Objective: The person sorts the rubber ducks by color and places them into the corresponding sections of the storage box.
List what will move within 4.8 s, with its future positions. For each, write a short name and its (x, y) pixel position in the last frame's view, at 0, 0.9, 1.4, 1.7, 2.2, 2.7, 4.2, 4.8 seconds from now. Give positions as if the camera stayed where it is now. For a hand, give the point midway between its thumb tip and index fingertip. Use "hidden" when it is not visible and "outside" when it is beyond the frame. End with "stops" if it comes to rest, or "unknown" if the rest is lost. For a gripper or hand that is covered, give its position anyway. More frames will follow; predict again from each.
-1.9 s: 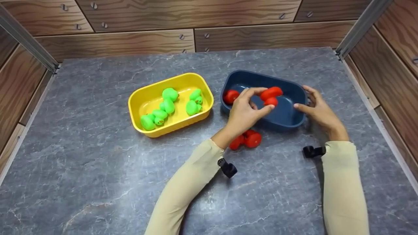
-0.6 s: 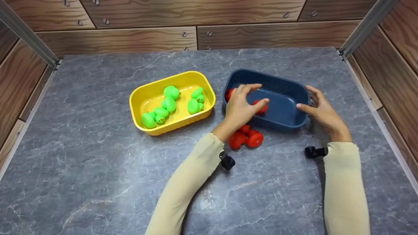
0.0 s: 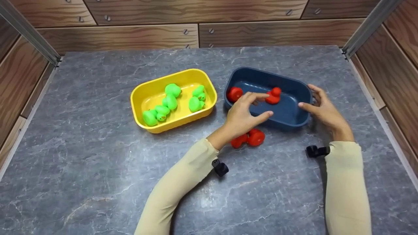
red rubber duck: (239, 140) (239, 140) (239, 140) (239, 140) (238, 137) (239, 139) (254, 121) (263, 102)
left hand: (274, 109) (257, 128) (253, 132) (249, 137) (246, 142) (245, 142) (257, 124) (266, 107)

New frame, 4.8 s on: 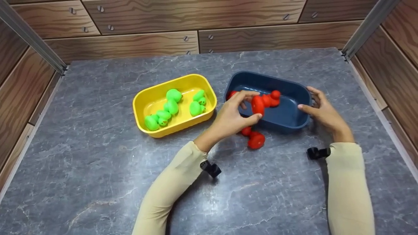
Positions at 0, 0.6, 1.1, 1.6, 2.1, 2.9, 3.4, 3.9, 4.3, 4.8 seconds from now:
left hand: (265, 109) (271, 107) (267, 101) (267, 100) (267, 104) (263, 115) (256, 123) (249, 127) (247, 129) (247, 131)

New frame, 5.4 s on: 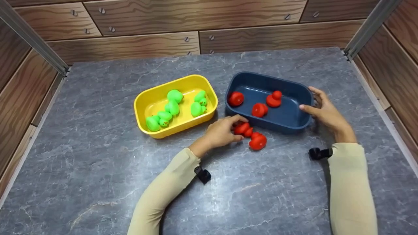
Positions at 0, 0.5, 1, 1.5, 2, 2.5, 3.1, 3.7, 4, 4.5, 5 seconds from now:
red rubber duck: (244, 129) (242, 132) (244, 132) (249, 127) (254, 112) (251, 99) (248, 104) stops
left hand: (250, 133) (248, 136) (250, 135) (253, 130) (258, 116) (256, 104) (253, 102) (252, 109) (257, 120) (261, 134) (263, 142)

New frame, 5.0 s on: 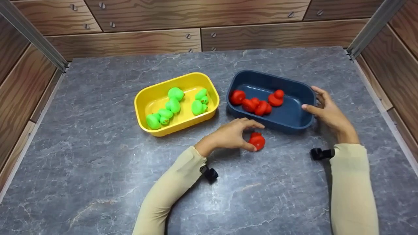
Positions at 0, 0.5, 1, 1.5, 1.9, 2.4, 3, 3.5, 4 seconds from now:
red rubber duck: (257, 142) (257, 142) (257, 142) (259, 141) (261, 137) (264, 128) (286, 116) (288, 102) (285, 98)
left hand: (264, 141) (263, 145) (261, 146) (262, 145) (265, 141) (268, 132) (289, 121) (290, 107) (288, 103)

